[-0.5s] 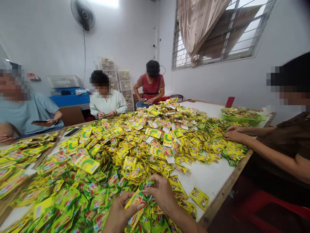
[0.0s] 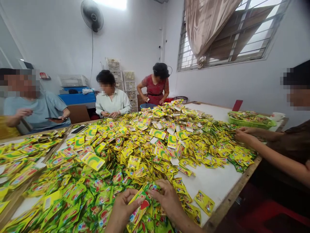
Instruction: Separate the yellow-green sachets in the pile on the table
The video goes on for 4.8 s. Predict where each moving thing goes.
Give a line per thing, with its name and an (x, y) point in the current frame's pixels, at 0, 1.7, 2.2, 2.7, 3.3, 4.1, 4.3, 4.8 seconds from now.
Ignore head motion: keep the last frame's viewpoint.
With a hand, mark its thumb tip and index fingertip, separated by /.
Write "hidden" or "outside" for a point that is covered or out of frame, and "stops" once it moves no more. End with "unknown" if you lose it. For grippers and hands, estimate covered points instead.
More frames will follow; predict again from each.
yellow watermelon-print carton: (138, 208) hidden (100, 216) hidden hidden hidden hidden hidden
small green sachet: hidden hidden hidden hidden (116, 194) (120, 205) (122, 208) (123, 207)

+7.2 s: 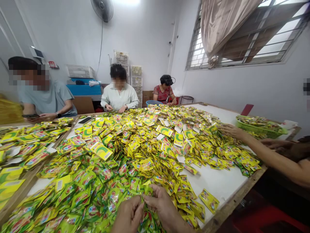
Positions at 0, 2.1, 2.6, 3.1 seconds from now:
yellow watermelon-print carton: hidden (174, 155) (173, 152) (142, 182)
right hand: (143, 195)/(143, 196) (176, 156)/(177, 157) (180, 152)/(180, 151) (153, 184)/(151, 182)

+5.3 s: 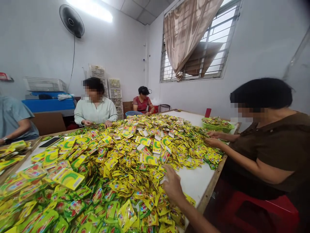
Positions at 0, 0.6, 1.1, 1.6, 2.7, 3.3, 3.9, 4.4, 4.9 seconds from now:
yellow watermelon-print carton: (165, 179) (119, 225) outside outside outside outside outside outside outside
small yellow sachet: hidden hidden (126, 212) (114, 221) (116, 208) (115, 217) (105, 221) (94, 214) hidden
right hand: (166, 183)/(160, 168) (139, 207)/(135, 214) (129, 219)/(126, 208) (116, 222)/(116, 215) (119, 204)/(123, 202) (117, 209)/(119, 211) (107, 221)/(111, 219) (116, 212)/(109, 209) (110, 218)/(107, 217)

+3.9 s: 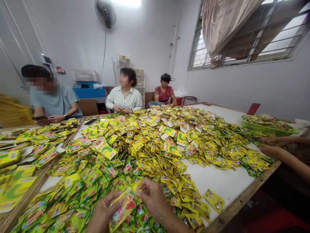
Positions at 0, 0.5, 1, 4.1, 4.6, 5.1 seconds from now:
yellow watermelon-print carton: (123, 208) (115, 199) (122, 206) hidden hidden hidden
small yellow sachet: (136, 189) (127, 181) hidden hidden hidden hidden
yellow watermelon-print carton: hidden hidden hidden (125, 132) (127, 179) (125, 184)
small green sachet: hidden hidden hidden (136, 162) (141, 158) (133, 168)
left hand: (127, 198)/(126, 194) (117, 191)/(115, 191) (125, 196)/(124, 193) (128, 135)/(122, 126) (129, 178)/(126, 175) (126, 178)/(124, 176)
right hand: (138, 190)/(141, 189) (143, 185)/(137, 181) (139, 188)/(137, 187) (136, 164)/(138, 164) (141, 159)/(142, 153) (134, 169)/(132, 170)

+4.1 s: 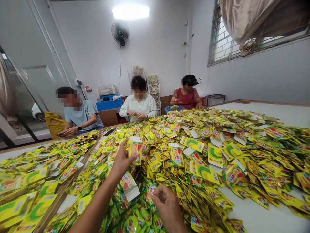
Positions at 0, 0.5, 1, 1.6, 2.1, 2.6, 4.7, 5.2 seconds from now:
yellow watermelon-print carton: (136, 151) (139, 225) outside outside outside outside hidden hidden
small green sachet: (152, 192) (157, 190) (147, 205) hidden hidden hidden hidden hidden
small yellow sachet: hidden hidden hidden outside (168, 229) (163, 229) hidden hidden
yellow watermelon-print carton: (203, 172) (203, 172) (203, 172) (203, 172) (203, 172) (203, 172) (199, 167) (149, 231)
left hand: (140, 156)/(133, 143) (140, 224)/(137, 216) (137, 226)/(135, 216) outside outside outside (111, 218)/(112, 208) outside/(145, 218)
right hand: (152, 195)/(154, 195) (157, 193)/(158, 182) (148, 207)/(146, 208) outside (167, 226)/(177, 228) (164, 229)/outside (210, 188)/(201, 168) (161, 220)/(158, 220)

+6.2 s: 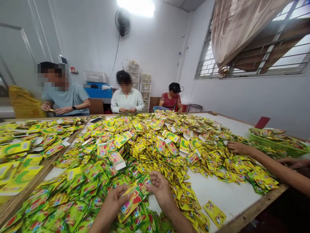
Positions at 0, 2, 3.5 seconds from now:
small yellow sachet: hidden (150, 176) (138, 190)
right hand: (145, 183)/(148, 175) (154, 168)/(155, 176) (141, 195)/(141, 196)

